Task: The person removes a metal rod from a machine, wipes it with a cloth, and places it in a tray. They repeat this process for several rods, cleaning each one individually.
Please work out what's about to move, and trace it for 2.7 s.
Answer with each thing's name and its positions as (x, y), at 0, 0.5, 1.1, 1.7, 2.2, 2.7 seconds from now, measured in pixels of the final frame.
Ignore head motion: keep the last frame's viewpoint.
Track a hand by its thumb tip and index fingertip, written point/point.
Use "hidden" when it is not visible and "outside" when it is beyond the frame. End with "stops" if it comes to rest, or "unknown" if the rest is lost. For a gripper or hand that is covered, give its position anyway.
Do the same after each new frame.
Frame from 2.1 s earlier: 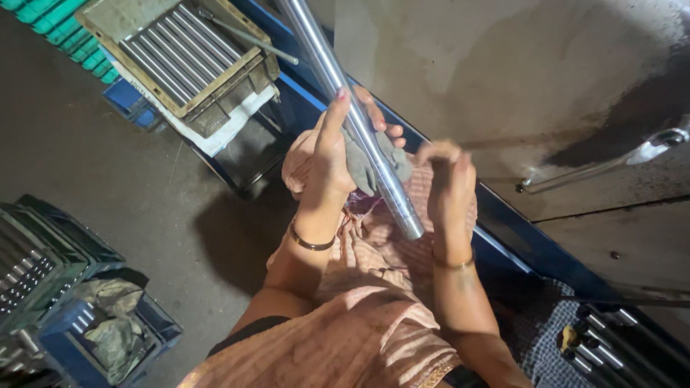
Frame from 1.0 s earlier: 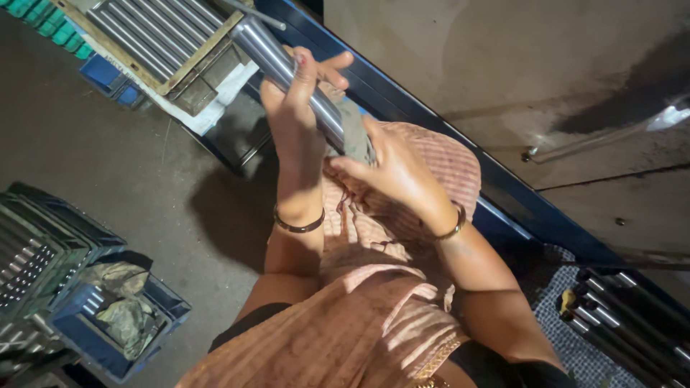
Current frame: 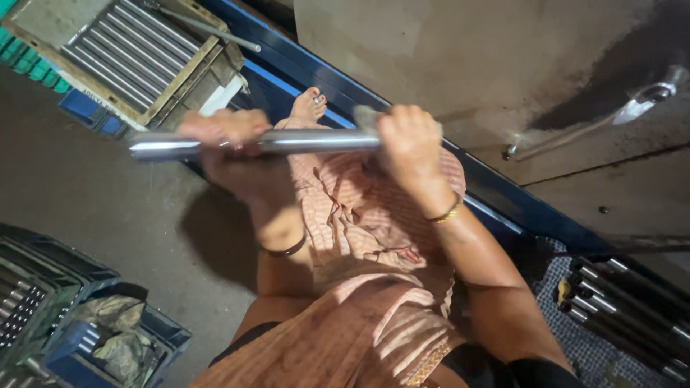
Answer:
shiny steel tube: (282, 141) (300, 132) (319, 145) (333, 145) (288, 140) (342, 150)
grey and pink patterned rag: (372, 129) (369, 99) (356, 170) (345, 164) (399, 166) (355, 159)
left hand: (187, 129)/(216, 142) (216, 120)/(242, 132) (260, 114)/(268, 124) (298, 107)/(303, 114) (215, 111)/(227, 128) (301, 120)/(308, 125)
right hand: (377, 133)/(382, 119) (339, 161)/(347, 116) (373, 143)/(373, 131) (353, 171)/(358, 130) (406, 169)/(413, 138) (368, 175)/(369, 136)

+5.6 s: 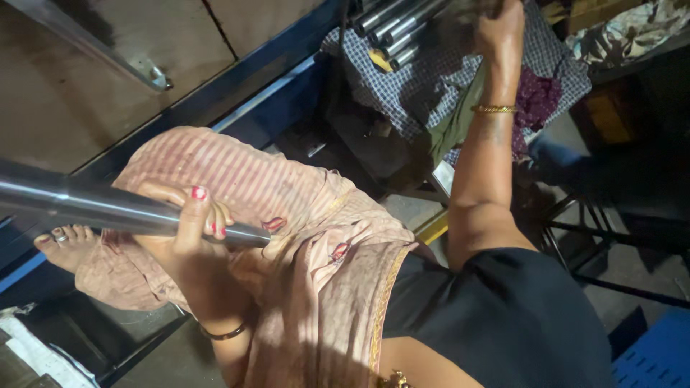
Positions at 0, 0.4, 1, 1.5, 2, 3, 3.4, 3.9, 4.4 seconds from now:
shiny steel tube: (124, 211) (101, 252) outside (46, 358) outside outside outside outside outside
grey and pink patterned rag: (464, 22) (445, 35) stops
long green cloth strip: (455, 121) (454, 108) (476, 79) (240, 45) (179, 220) (253, 191) (228, 193) (130, 252) hidden
left hand: (196, 191)/(184, 210) (135, 219)/(129, 230) outside outside outside outside outside outside outside
right hand: (495, 10)/outside (481, 67)/(497, 57) (550, 8)/outside (337, 72)/(313, 50) (246, 168)/(188, 179) (327, 126)/(299, 117) (301, 91)/(303, 89) (104, 172)/(160, 164) (32, 294)/(36, 271)

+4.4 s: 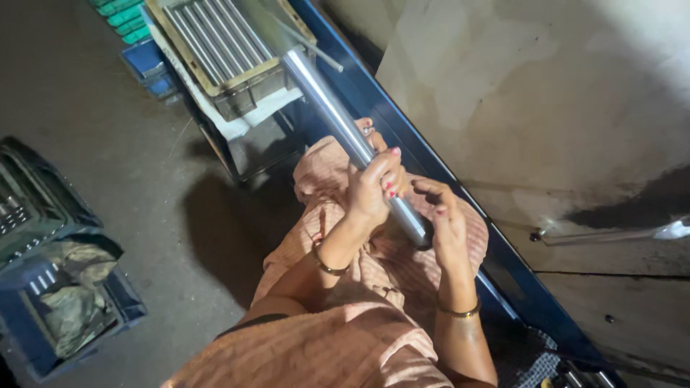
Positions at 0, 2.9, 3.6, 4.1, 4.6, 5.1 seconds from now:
shiny steel tube: (358, 149) (354, 182) (326, 228) (313, 212) (300, 204) (303, 212)
left hand: (396, 152)/(380, 161) (369, 171)/(352, 173) (337, 232)/(333, 224) (329, 221)/(324, 204) (312, 203)/(307, 194) (305, 220)/(305, 209)
right hand: (449, 205)/(426, 183) outside (360, 249)/(353, 229) (331, 245)/(319, 232) (341, 240)/(333, 229) (347, 232)/(346, 214)

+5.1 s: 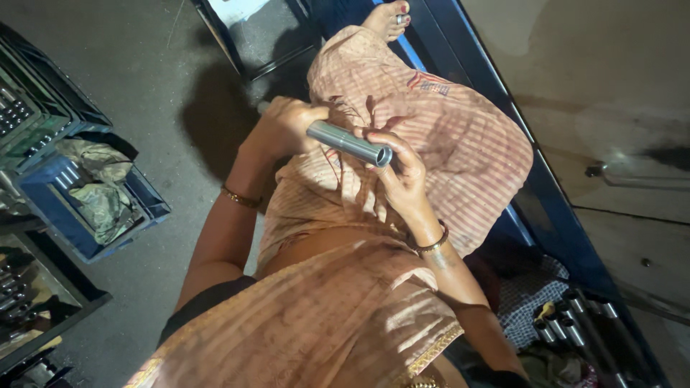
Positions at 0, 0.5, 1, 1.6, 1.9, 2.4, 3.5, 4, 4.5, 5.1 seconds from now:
shiny steel tube: (318, 129) (348, 127) (296, 84) (349, 121) (355, 125) (361, 130) outside outside outside outside
left hand: (320, 137)/(320, 124) (361, 138)/(351, 128) (284, 51)/(290, 79) (337, 78)/(334, 100) (340, 70)/(340, 93) (350, 86)/(351, 108) outside outside outside outside
right hand: (370, 159)/(370, 137) (388, 149)/(396, 119) (383, 162)/(402, 122) (350, 173)/(369, 135) (346, 174)/(367, 135) (346, 176)/(366, 136) (395, 135)/(384, 119) (396, 149)/(389, 132) (391, 153)/(382, 133) (391, 142)/(388, 128)

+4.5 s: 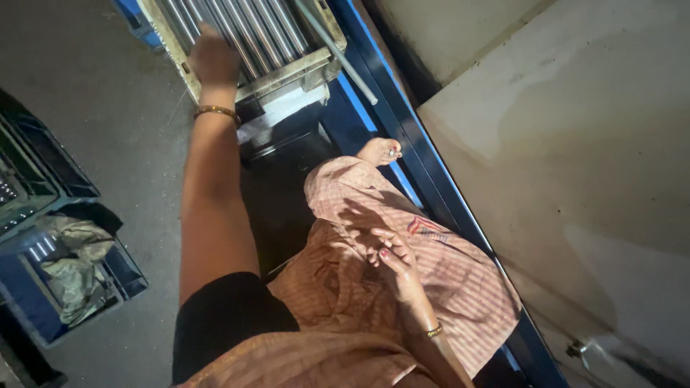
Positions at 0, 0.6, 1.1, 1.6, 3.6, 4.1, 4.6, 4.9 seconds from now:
left hand: (221, 40)/(199, 15) (263, 56)/(258, 47) (333, 110)/(376, 101) (465, 289)/(509, 262) unknown
right hand: (381, 251)/(374, 232) (382, 243)/(380, 229) (478, 223)/(438, 175) (555, 262)/(501, 188) outside outside stops

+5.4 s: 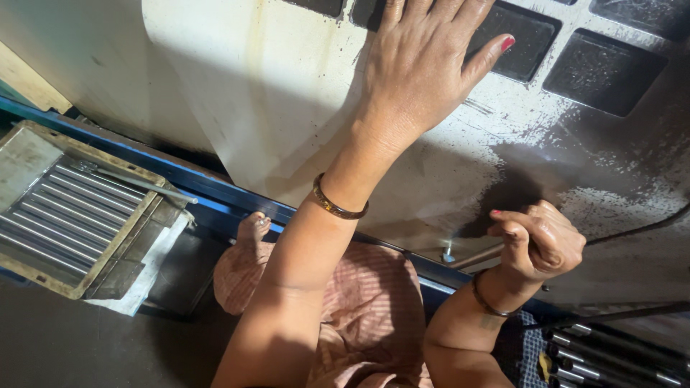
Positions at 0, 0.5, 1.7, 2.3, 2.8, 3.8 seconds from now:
right hand: (508, 215)/(502, 207) (506, 211)/(500, 207) (506, 207)/(497, 205) (504, 209)/(497, 206) (506, 207)/(498, 205) (502, 192)/(496, 195)

